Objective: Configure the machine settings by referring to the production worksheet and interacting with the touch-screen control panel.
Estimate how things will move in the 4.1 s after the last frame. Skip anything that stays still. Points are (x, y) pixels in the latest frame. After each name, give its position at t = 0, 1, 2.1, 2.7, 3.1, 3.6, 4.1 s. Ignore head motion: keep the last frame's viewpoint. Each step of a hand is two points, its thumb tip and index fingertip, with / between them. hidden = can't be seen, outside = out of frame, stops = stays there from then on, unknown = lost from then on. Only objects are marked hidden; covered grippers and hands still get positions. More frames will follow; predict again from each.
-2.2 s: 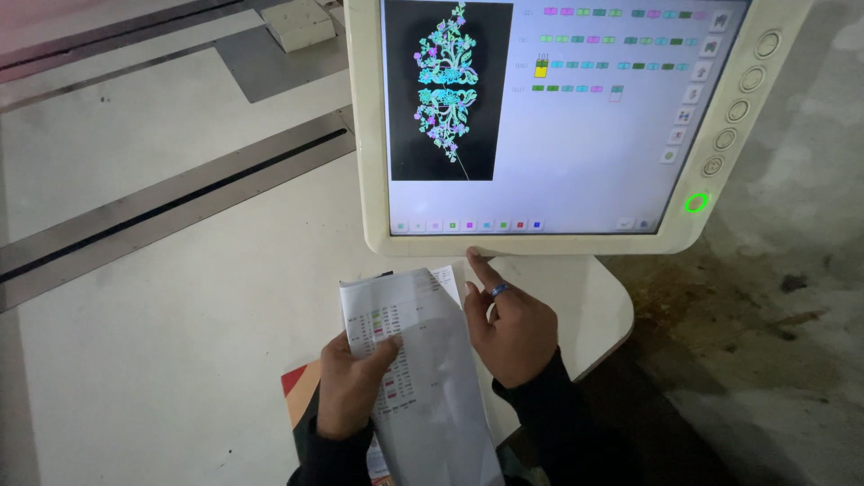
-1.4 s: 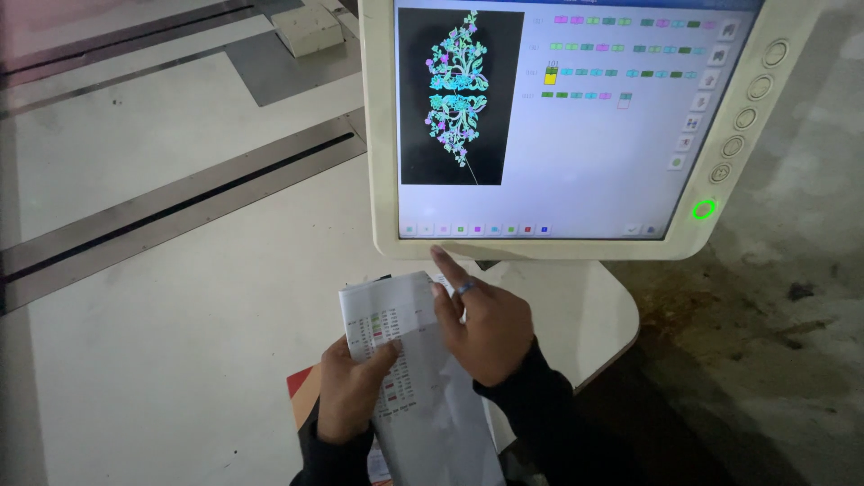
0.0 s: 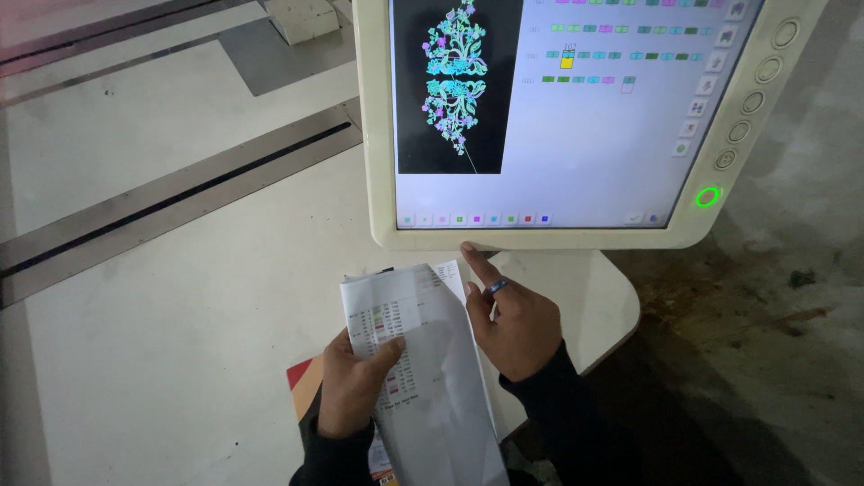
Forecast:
right hand: (472, 285)/(470, 248) (481, 278)/(490, 240) (467, 284)/(475, 248) (431, 281)/(428, 236) (468, 289)/(463, 247) (467, 290)/(464, 246) (468, 282)/(468, 245)

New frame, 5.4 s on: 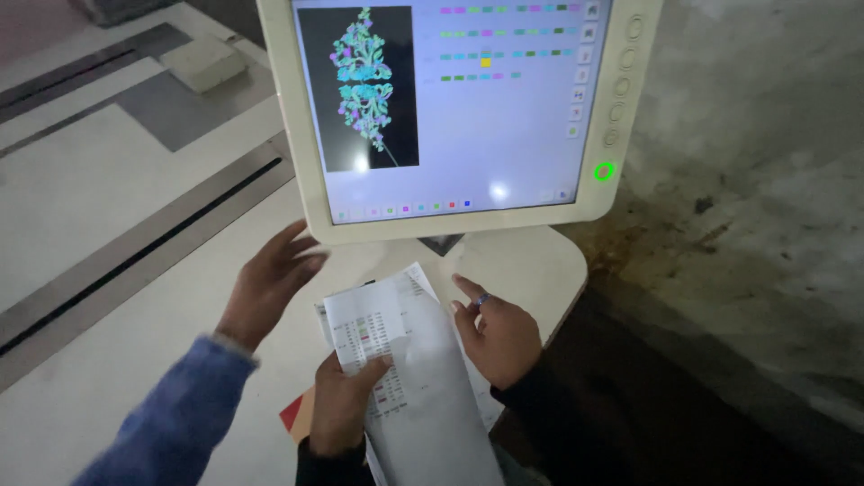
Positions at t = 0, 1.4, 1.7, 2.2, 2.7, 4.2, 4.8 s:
folded white production worksheet: (406, 383) (425, 381) (425, 372) (422, 352) (417, 342) stops
left hand: (388, 351)/(381, 340) (400, 342)/(400, 329) (403, 339)/(402, 329) (405, 323)/(397, 323) (403, 329)/(392, 328) (401, 311)/(396, 305) (406, 314)/(397, 307)
right hand: (457, 306)/(457, 276) (453, 301)/(455, 263) (448, 300)/(453, 261) (445, 289)/(448, 252) (450, 267)/(450, 232) (455, 267)/(454, 235) (454, 268)/(460, 231)

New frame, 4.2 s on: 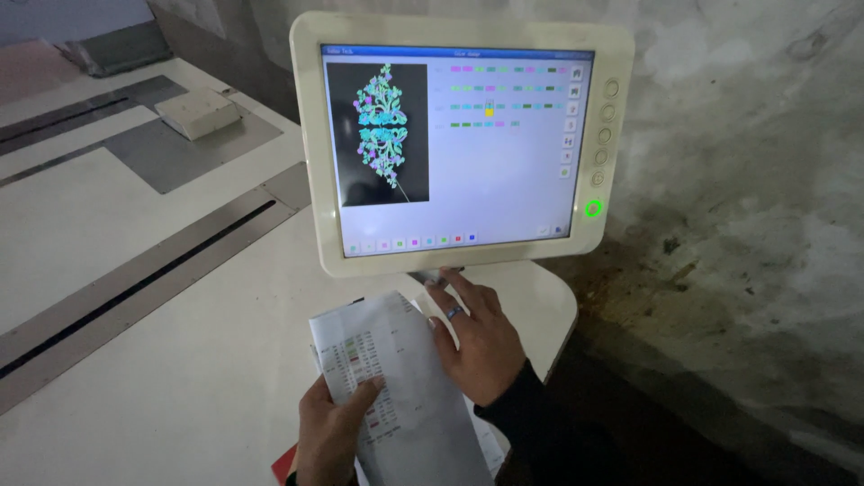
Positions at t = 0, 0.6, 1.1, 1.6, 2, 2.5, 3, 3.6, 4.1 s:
left hand: (377, 369)/(372, 362) (382, 372)/(373, 364) (383, 382)/(375, 372) (380, 372)/(370, 358) (386, 378)/(376, 365) (374, 382)/(373, 375) (368, 381)/(366, 377) (366, 376)/(365, 370) (364, 383)/(363, 374)
right hand: (433, 321)/(431, 288) (432, 322)/(437, 283) (437, 294)/(442, 248) (420, 337)/(425, 291) (423, 328)/(432, 290) (416, 334)/(418, 303) (424, 294)/(423, 251) (412, 339)/(417, 312) (411, 334)/(411, 306)

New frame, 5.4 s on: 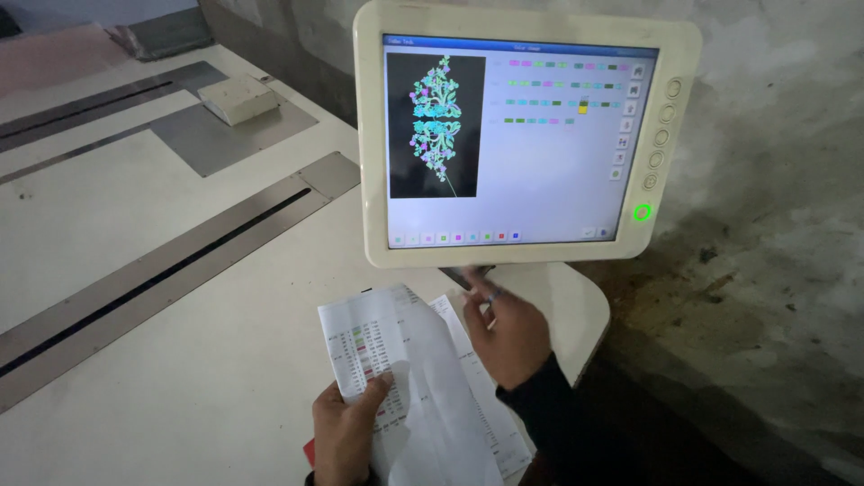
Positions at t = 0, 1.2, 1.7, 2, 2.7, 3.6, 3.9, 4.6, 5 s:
right hand: (467, 299)/(469, 263) (427, 341)/(429, 314) (449, 287)/(449, 248) (444, 298)/(446, 253) (431, 326)/(429, 309) (467, 277)/(469, 246) (436, 321)/(438, 298) (426, 338)/(437, 342) (424, 340)/(428, 337)

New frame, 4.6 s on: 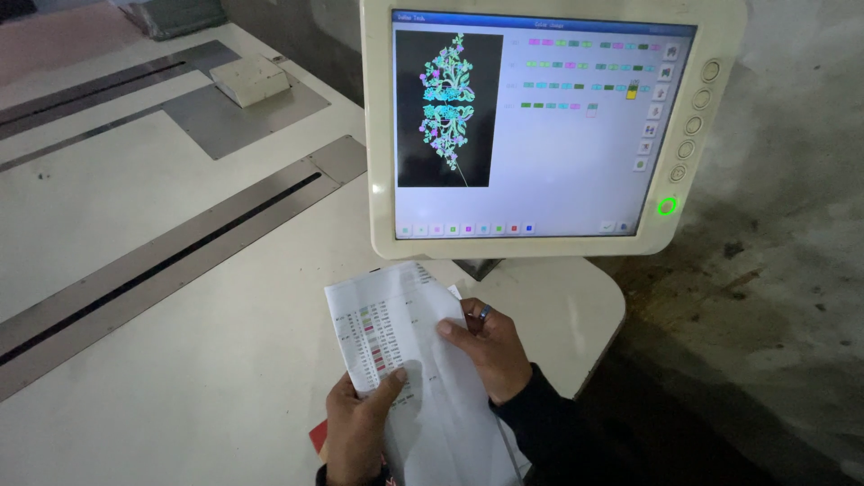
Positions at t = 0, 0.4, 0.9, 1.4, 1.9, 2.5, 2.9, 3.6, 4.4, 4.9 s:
folded white production worksheet: (414, 370) (412, 371) (407, 376) (406, 372) (408, 371) (407, 371) (393, 371) stops
left hand: (401, 370)/(398, 359) (398, 368)/(393, 361) (395, 372)/(392, 364) (393, 369)/(392, 362) (397, 370)/(392, 359) (395, 372)/(392, 362) (378, 373)/(379, 366) stops
right hand: (441, 324)/(452, 329) (439, 327)/(442, 324) (457, 279)/(465, 238) (433, 313)/(435, 288) (434, 319)/(434, 312) (434, 319)/(437, 312) (420, 313)/(423, 307) (410, 281)/(412, 233) (416, 331)/(420, 325) (421, 329)/(439, 329)

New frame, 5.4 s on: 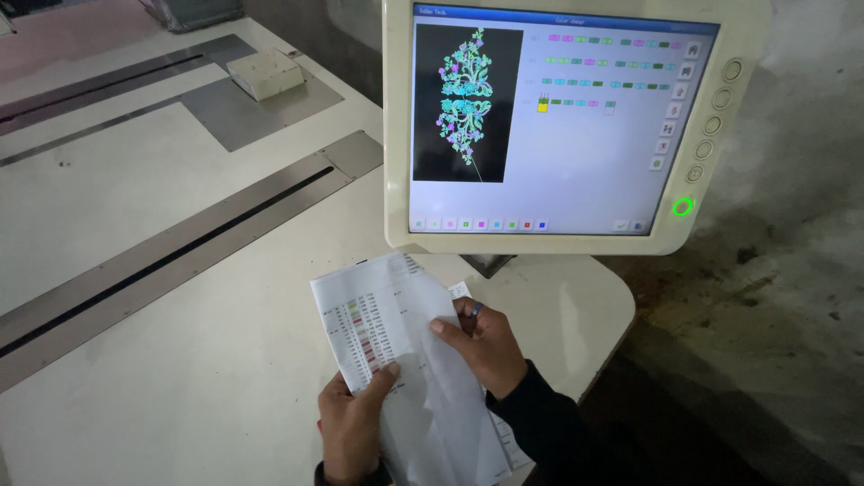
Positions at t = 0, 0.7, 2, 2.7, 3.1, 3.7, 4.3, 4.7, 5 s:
right hand: (435, 323)/(447, 332) (440, 319)/(445, 304) (465, 298)/(468, 276) (437, 329)/(452, 336) (440, 329)/(451, 332) (440, 329)/(451, 339) (465, 267)/(469, 227) (429, 331)/(429, 324) (437, 326)/(445, 323)

